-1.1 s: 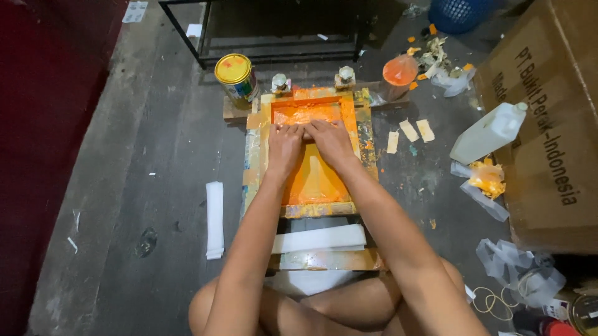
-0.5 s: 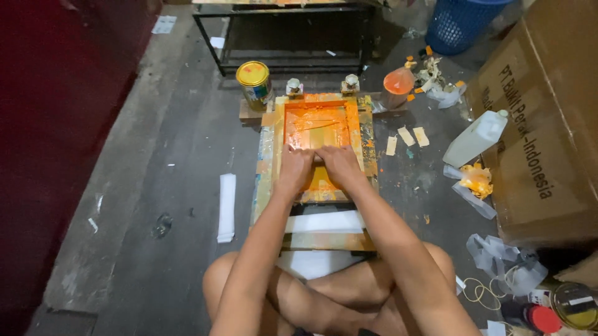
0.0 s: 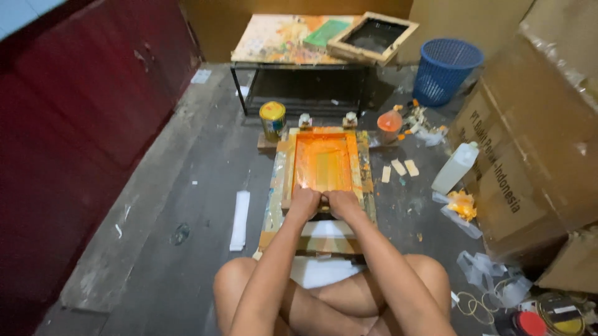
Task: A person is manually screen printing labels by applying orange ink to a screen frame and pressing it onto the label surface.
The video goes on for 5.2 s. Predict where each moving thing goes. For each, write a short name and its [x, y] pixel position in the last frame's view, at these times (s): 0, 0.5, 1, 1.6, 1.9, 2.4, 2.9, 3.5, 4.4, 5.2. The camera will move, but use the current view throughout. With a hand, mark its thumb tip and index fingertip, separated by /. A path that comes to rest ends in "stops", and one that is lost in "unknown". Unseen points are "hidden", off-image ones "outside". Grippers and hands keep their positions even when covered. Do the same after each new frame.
wooden squeegee: [324, 198] [322, 205] [323, 203] [322, 204] [321, 204] [321, 201] [319, 180] [320, 146] [324, 199] [317, 208]
left hand: [314, 200]/[315, 202] [313, 206]/[313, 206] [315, 206]/[313, 206] [316, 207]/[313, 207] [318, 213]/[317, 206] [318, 208]/[316, 206] [315, 187]/[314, 187] [317, 149]/[317, 146] [316, 205]/[318, 203] [310, 218]/[308, 199]
right hand: [334, 206]/[324, 199] [330, 208]/[325, 207] [329, 211]/[326, 207] [326, 213]/[325, 207] [330, 207]/[324, 205] [330, 204]/[327, 203] [329, 185]/[327, 187] [326, 147]/[320, 146] [334, 202]/[326, 202] [328, 210]/[328, 210]

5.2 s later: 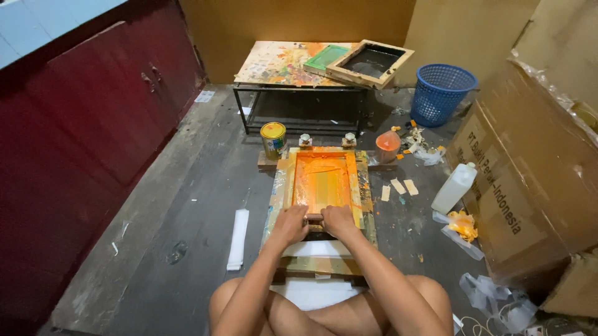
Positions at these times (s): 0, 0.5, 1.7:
wooden squeegee: [315, 217] [319, 216] [343, 193]
left hand: [308, 226]/[307, 208] [291, 228]/[296, 212] [296, 225]/[293, 214]
right hand: [326, 219]/[325, 220] [321, 221]/[326, 216] [342, 192]/[352, 191]

